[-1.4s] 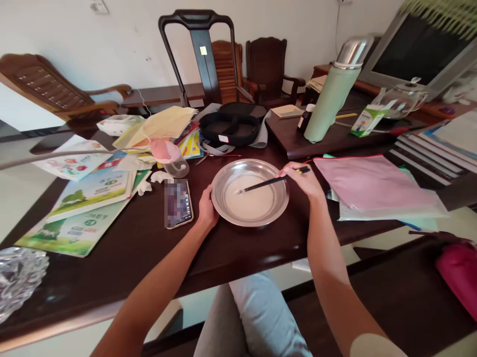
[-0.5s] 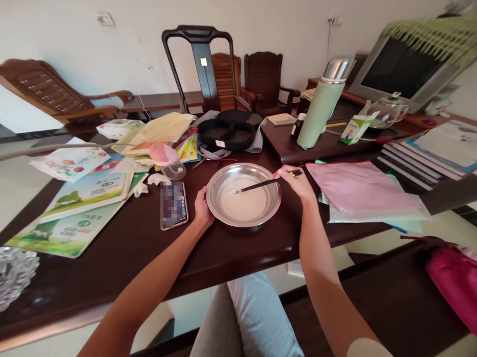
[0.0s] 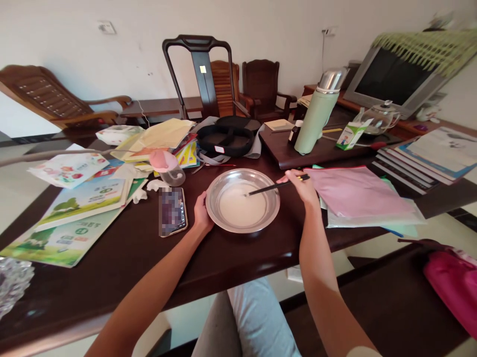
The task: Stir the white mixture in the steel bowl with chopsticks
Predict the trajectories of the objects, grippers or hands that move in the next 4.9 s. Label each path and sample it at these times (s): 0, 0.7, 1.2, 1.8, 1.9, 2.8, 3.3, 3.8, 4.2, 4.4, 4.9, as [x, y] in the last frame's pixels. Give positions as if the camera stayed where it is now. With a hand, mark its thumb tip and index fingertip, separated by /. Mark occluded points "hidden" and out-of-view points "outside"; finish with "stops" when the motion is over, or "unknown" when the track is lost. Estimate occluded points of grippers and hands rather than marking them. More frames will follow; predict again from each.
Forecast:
pair of black chopsticks: [277, 185] [267, 193] [267, 189] [283, 191] [269, 195] [265, 194] [267, 187] [277, 185] [270, 187] [272, 196] [267, 193]
right hand: [283, 170]/[283, 183] [274, 180]/[275, 189] [275, 178]/[275, 186] [289, 168]/[287, 184] [276, 177]/[277, 188] [273, 179]/[274, 189] [274, 177]/[274, 185] [283, 170]/[283, 183] [279, 174]/[279, 185] [279, 176]/[279, 189] [274, 180]/[275, 188]

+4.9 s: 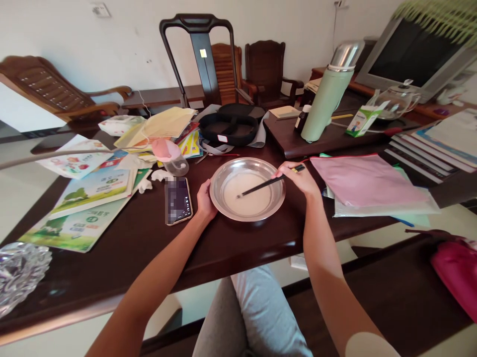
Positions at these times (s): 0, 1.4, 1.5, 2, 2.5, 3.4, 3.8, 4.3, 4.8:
pair of black chopsticks: [271, 181] [277, 174] [289, 177] [286, 181] [281, 182] [274, 182] [278, 183] [271, 181] [272, 177]
right hand: [279, 168]/[279, 177] [285, 160]/[284, 172] [297, 154]/[293, 172] [293, 157]/[292, 175] [288, 159]/[287, 176] [282, 165]/[281, 178] [285, 162]/[285, 176] [279, 167]/[279, 177] [279, 165]/[280, 175]

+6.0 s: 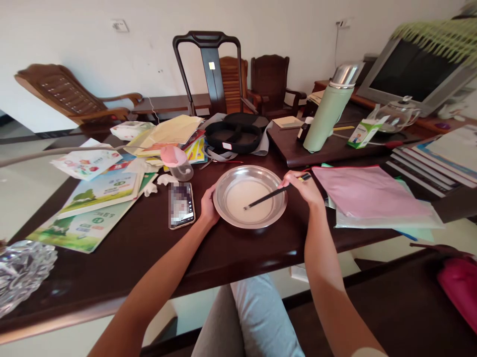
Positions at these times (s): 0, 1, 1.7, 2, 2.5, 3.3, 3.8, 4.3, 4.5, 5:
pair of black chopsticks: [277, 191] [274, 185] [279, 191] [290, 187] [282, 191] [283, 190] [274, 191] [273, 186] [289, 189] [282, 191]
right hand: [283, 174]/[284, 187] [283, 173]/[283, 183] [286, 172]/[286, 185] [297, 164]/[294, 182] [289, 170]/[289, 185] [290, 169]/[289, 184] [281, 176]/[282, 186] [280, 175]/[281, 184] [296, 165]/[294, 182] [289, 171]/[288, 185]

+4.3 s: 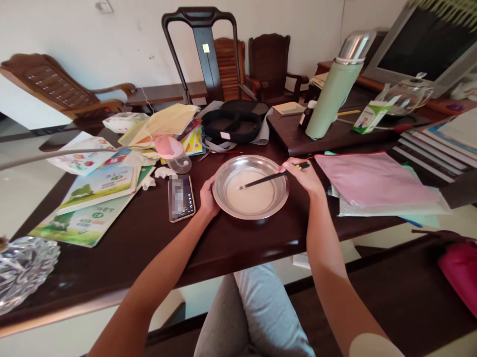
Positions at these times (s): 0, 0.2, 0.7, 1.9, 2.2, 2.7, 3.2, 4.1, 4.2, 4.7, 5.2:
pair of black chopsticks: [275, 176] [291, 178] [284, 181] [290, 177] [282, 173] [290, 175] [288, 180] [275, 181] [278, 174] [289, 174] [292, 175]
right hand: [282, 163]/[283, 173] [298, 153]/[296, 171] [291, 159]/[290, 175] [300, 154]/[296, 172] [289, 158]/[289, 171] [298, 153]/[296, 170] [294, 157]/[294, 174] [283, 166]/[284, 177] [286, 161]/[286, 172] [297, 154]/[295, 170] [299, 152]/[297, 170]

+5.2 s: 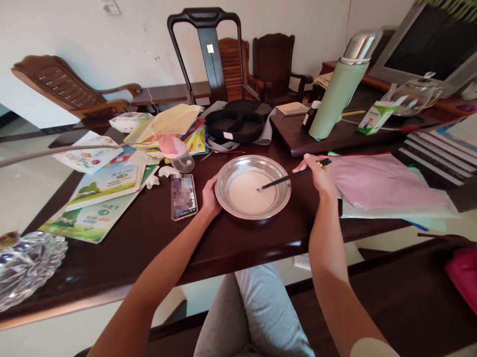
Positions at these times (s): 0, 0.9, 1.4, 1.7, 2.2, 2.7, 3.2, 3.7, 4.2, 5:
pair of black chopsticks: [294, 176] [293, 178] [289, 181] [289, 173] [294, 176] [288, 181] [275, 183] [273, 178] [281, 173] [273, 178]
right hand: [301, 153]/[299, 171] [301, 154]/[299, 172] [295, 157]/[294, 174] [298, 155]/[296, 171] [301, 153]/[300, 171] [294, 158]/[295, 175] [282, 167]/[284, 179] [283, 166]/[283, 176] [288, 161]/[289, 172] [281, 166]/[282, 176]

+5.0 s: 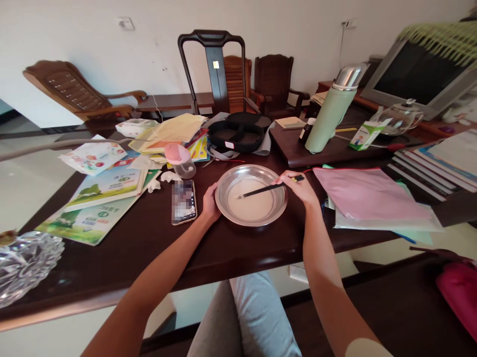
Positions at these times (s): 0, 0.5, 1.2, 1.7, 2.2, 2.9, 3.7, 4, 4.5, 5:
pair of black chopsticks: [271, 187] [280, 183] [267, 190] [271, 187] [280, 184] [272, 190] [275, 191] [289, 188] [281, 192] [273, 190]
right hand: [279, 177]/[279, 186] [286, 170]/[286, 182] [277, 179]/[277, 188] [280, 176]/[279, 185] [287, 170]/[287, 182] [280, 177]/[281, 187] [282, 176]/[283, 188] [294, 167]/[294, 183] [285, 172]/[287, 186] [280, 176]/[281, 187]

